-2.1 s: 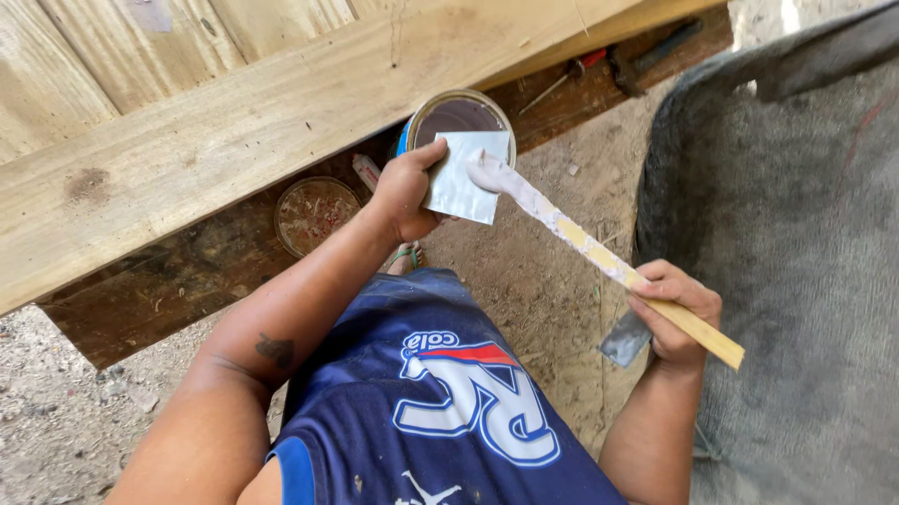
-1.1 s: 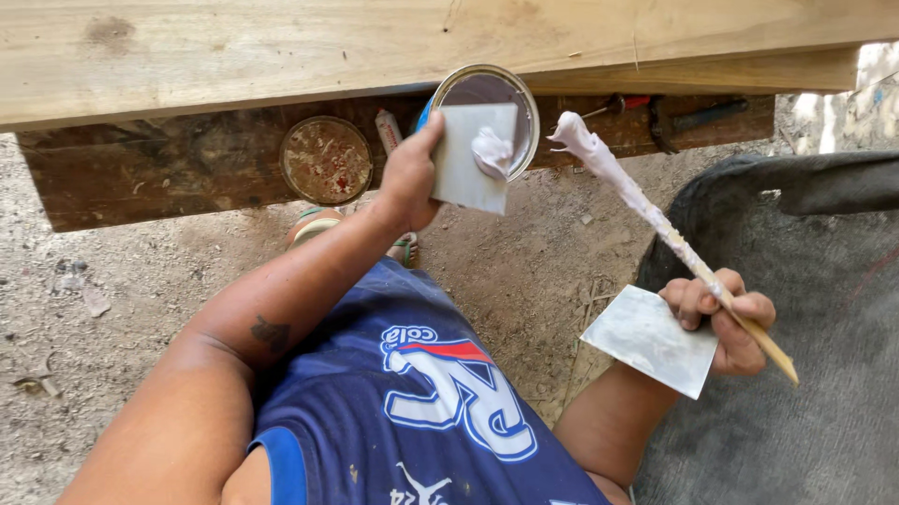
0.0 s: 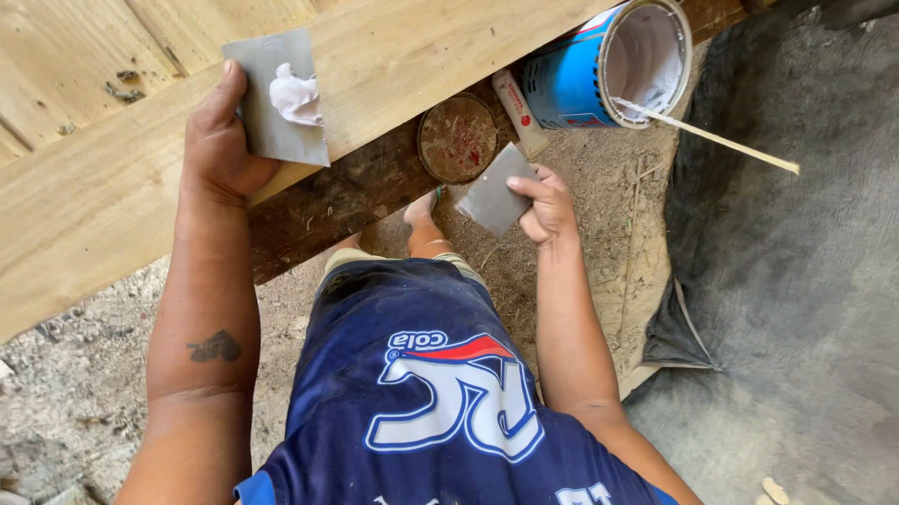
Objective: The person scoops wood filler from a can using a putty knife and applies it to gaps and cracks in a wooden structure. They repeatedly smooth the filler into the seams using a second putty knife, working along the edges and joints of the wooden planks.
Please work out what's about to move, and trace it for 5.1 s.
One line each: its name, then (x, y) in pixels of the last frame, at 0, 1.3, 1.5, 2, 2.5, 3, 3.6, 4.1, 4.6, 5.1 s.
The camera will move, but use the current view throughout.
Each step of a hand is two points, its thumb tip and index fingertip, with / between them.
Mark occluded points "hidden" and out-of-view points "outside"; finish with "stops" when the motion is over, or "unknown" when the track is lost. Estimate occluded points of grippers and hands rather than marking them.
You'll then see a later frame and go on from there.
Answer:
square metal scraper used as a filler palette: (278, 98) (365, 126) (414, 185) (469, 220) (494, 297) (444, 426) outside outside hidden hidden
square metal putty scraper: (499, 189) (517, 214) (505, 232) (516, 274) (530, 343) (497, 447) outside outside hidden hidden
left hand: (230, 60)/(278, 50) (339, 153)/(349, 125) (397, 219)/(396, 166) (449, 249)/(452, 214) (473, 319)/(480, 304) (433, 444)/(435, 442) outside outside outside unknown
right hand: (515, 176)/(515, 162) (510, 212)/(519, 199) (505, 241)/(511, 227) (514, 294)/(510, 274) (534, 357)/(533, 350) (497, 449)/(493, 464) outside outside unknown

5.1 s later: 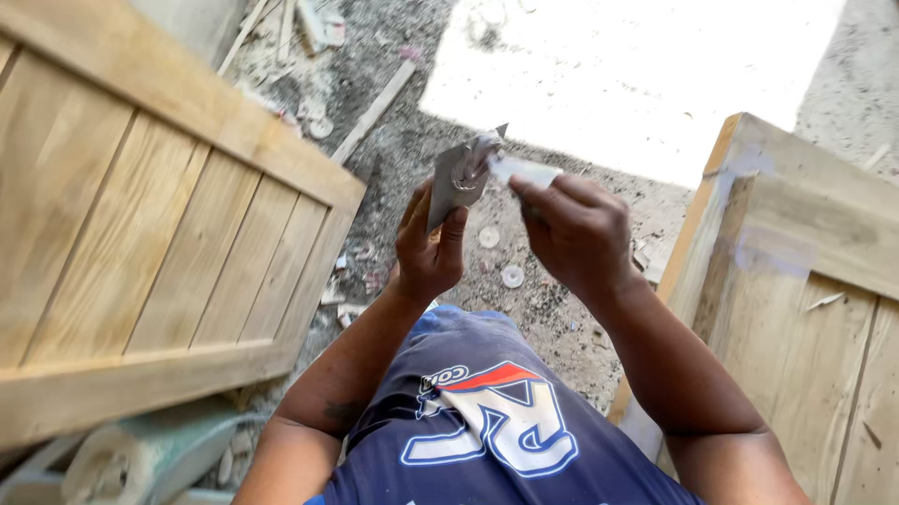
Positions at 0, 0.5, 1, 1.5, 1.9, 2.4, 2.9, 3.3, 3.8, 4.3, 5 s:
square metal scraper used as a filler palette: (464, 174) outside outside outside outside outside outside outside outside outside outside
square metal putty scraper: (524, 174) outside outside outside outside outside outside outside outside outside outside
left hand: (459, 209)/(450, 177) outside outside outside outside outside outside outside outside outside outside
right hand: (510, 193)/(507, 184) outside outside outside outside outside outside outside outside outside outside

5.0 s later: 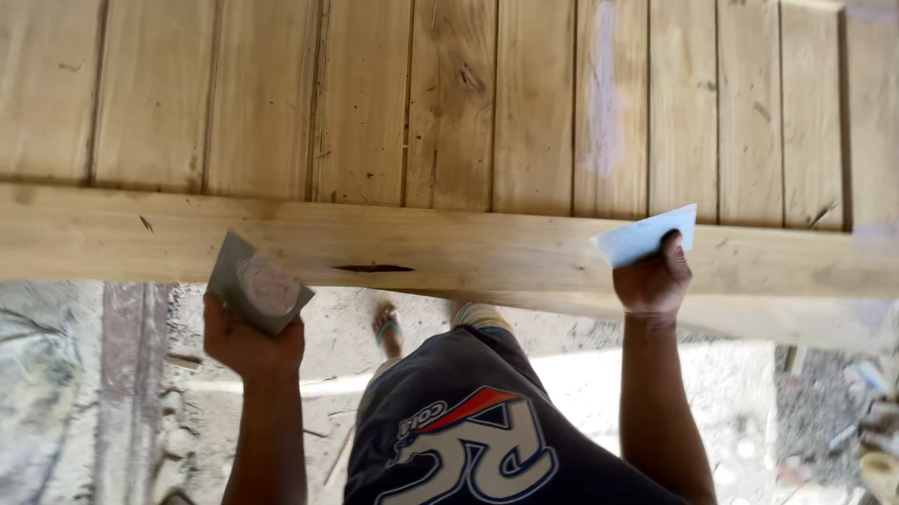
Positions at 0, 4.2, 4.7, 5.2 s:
square metal putty scraper: (646, 236) (463, 136) (474, 147) (437, 161)
right hand: (679, 239)/(668, 220) (455, 150)/(465, 156) (453, 160)/(458, 152) (431, 157)/(432, 148)

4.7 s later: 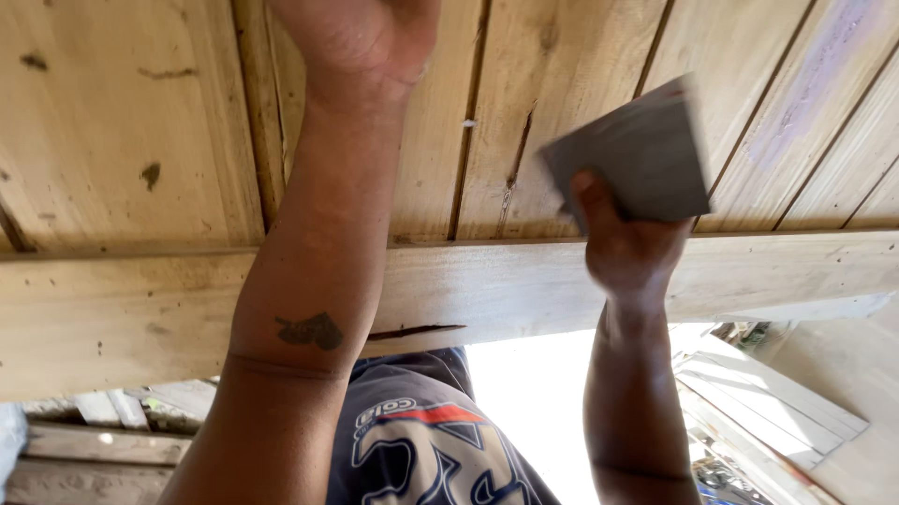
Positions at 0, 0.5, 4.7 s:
square metal putty scraper: (629, 159) (546, 179) (765, 131)
right hand: (576, 175)/(586, 151) (534, 164)/(539, 141) (748, 139)/(792, 87)

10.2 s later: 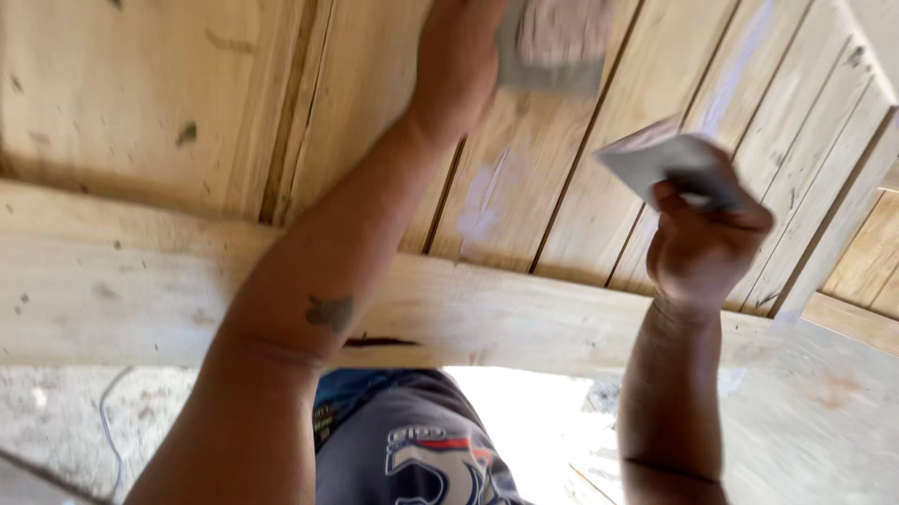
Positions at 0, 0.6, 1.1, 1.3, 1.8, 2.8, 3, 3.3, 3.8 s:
square metal scraper used as a filler palette: (555, 39) outside outside (571, 37) (555, 29) (560, 54) (567, 96) (554, 56) (601, 22)
square metal putty scraper: (671, 167) (689, 80) (595, 109) (718, 78) (656, 102) (817, 36) (647, 34) (602, 122) (645, 85)
left hand: outside outside outside outside outside outside (552, 12)/(586, 11) outside (571, 29)/(609, 2)
right hand: (657, 186)/(663, 159) (667, 112)/(714, 80) (604, 114)/(597, 74) (764, 73)/(758, 27) (632, 92)/(655, 73) (856, 14)/outside outside (622, 65)/(646, 43) (627, 91)/(627, 118)

